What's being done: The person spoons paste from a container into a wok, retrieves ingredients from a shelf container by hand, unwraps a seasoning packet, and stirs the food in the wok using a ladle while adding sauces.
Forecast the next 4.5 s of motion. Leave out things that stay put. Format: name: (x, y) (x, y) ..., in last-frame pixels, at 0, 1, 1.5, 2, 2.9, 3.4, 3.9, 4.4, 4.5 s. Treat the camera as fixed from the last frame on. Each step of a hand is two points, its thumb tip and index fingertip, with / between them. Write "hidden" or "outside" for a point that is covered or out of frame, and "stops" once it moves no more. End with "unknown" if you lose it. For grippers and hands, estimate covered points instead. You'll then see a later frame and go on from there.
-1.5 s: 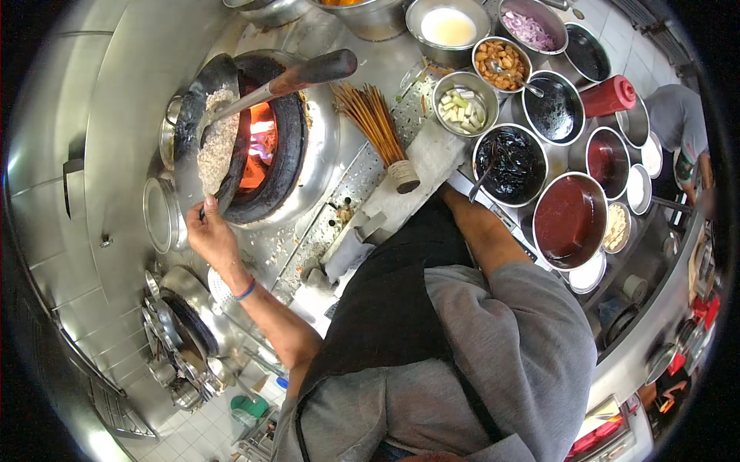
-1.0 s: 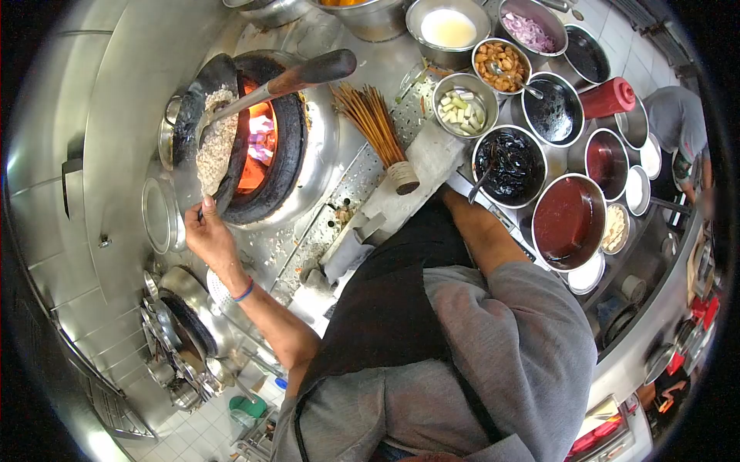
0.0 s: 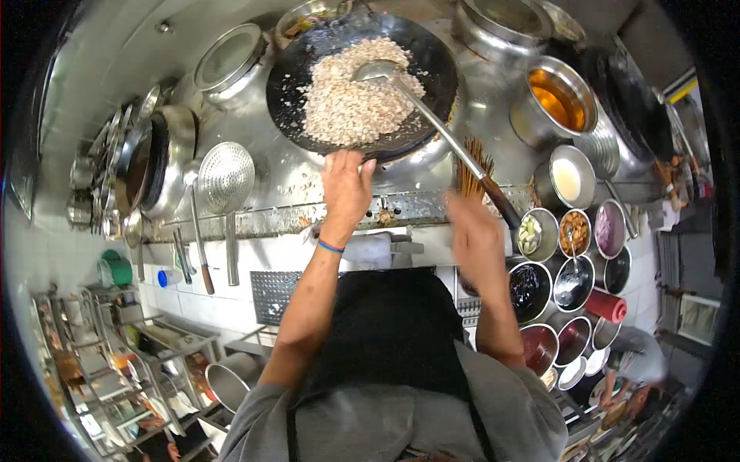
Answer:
black wok with loop handles: (362, 88) (310, 96) (310, 100) (294, 138) (308, 107) (308, 102) (308, 103) (314, 96) (316, 97)
long steel ladle with wooden grip: (442, 129) (372, 88) (403, 124) (396, 192) (405, 147) (355, 118) (419, 94) (389, 84) (375, 96)
left hand: (371, 165)/(363, 160) (362, 167)/(357, 167) (357, 163)/(354, 164) (343, 192)/(336, 199) (348, 164)/(340, 167) stops
right hand: (453, 216)/(444, 196) (391, 102)/(386, 93) (491, 203)/(470, 154) (467, 245)/(445, 203) (441, 190)/(431, 167) (373, 139)/(373, 129) (416, 124)/(427, 101) (395, 103)/(399, 86) (389, 109)/(388, 85)

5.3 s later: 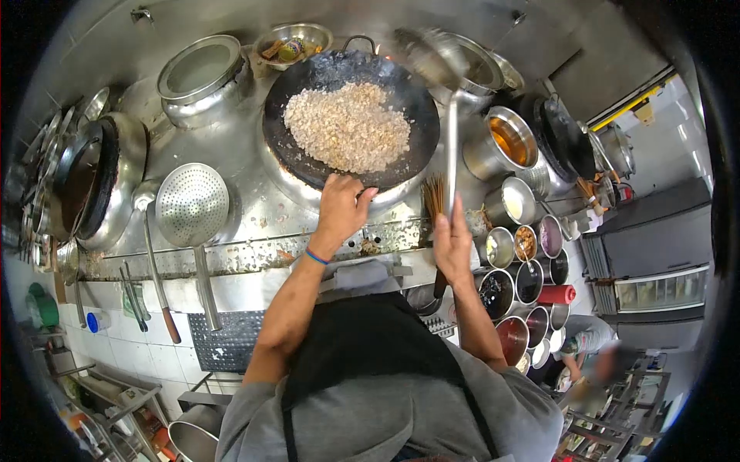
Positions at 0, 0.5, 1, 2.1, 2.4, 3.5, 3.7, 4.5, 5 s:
black wok with loop handles: (351, 120) (353, 117) (383, 124) (386, 126) (387, 128) (353, 114) (346, 117) (332, 120) (337, 120)
long steel ladle with wooden grip: (451, 167) (428, 177) (398, 182) (517, 322) (515, 323) (489, 233) (417, 183) (446, 177) (407, 158)
right hand: (437, 218)/(451, 193) (417, 227)/(426, 204) (395, 230)/(406, 209) (502, 332)/(500, 328) (505, 335)/(503, 335) (503, 283)/(486, 261) (443, 216)/(422, 202) (460, 202)/(448, 195) (419, 180)/(413, 181)

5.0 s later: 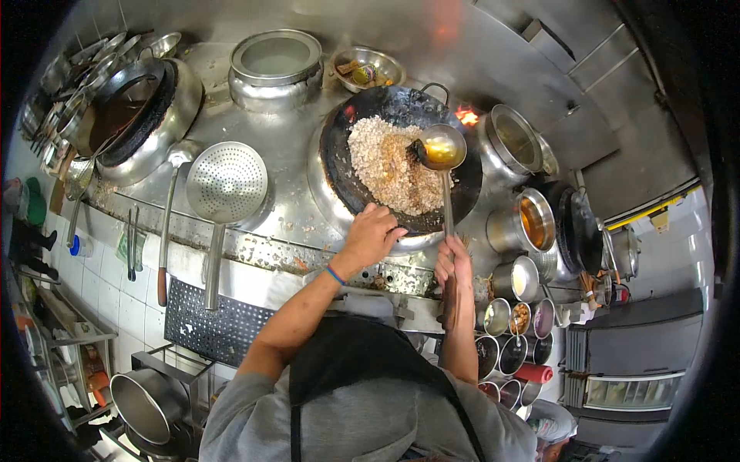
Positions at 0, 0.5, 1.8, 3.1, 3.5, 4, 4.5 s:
long steel ladle with wooden grip: (447, 214) (435, 203) (469, 255) (441, 233) (467, 226) (470, 200) (462, 199)
left hand: (404, 232)/(391, 231) (403, 233)/(392, 232) (406, 231)/(390, 233) (408, 259)/(394, 261) (407, 236)/(394, 238) (406, 238)/(396, 232) (395, 245)/(398, 224)
right hand: (452, 237)/(446, 236) (446, 231)/(438, 222) (495, 301)/(494, 272) (458, 283)/(461, 258) (468, 278)/(476, 253) (484, 228)/(483, 204) (469, 227)/(470, 210)

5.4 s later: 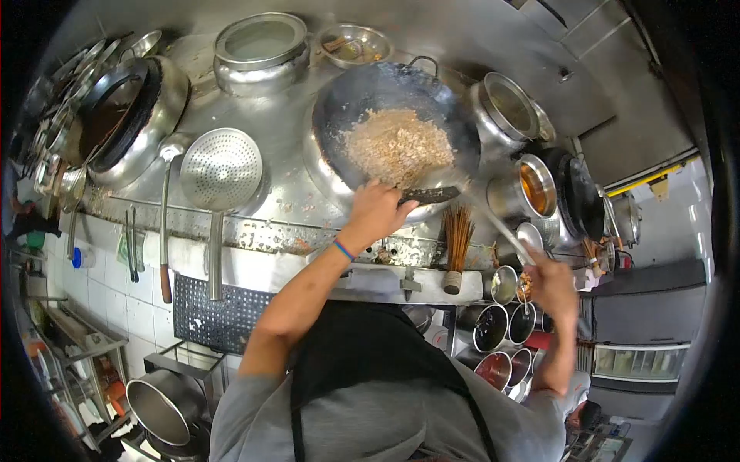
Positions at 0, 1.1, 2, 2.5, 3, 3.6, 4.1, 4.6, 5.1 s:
black wok with loop handles: (397, 132) (394, 135) (404, 134) (401, 132) (403, 133) (398, 133) (398, 163) (395, 147) (405, 138)
long steel ladle with wooden grip: (503, 229) (515, 207) (438, 155) (456, 151) (452, 145) (500, 212) (471, 240) (490, 208) (441, 174)
left hand: (413, 205)/(395, 203) (410, 205)/(395, 204) (395, 214)/(400, 197) (393, 214)/(399, 197) (395, 213)/(400, 199) (413, 207)/(394, 205) (425, 231)/(409, 232) (410, 219)/(394, 221) (408, 208)/(398, 205)
right hand: (526, 263)/(522, 237) (537, 256)/(537, 230) (446, 179)/(442, 164) (449, 177)/(462, 157) (449, 168)/(454, 144) (516, 268)/(523, 235) (505, 285)/(501, 255) (489, 262)/(496, 228) (440, 199)/(437, 188)

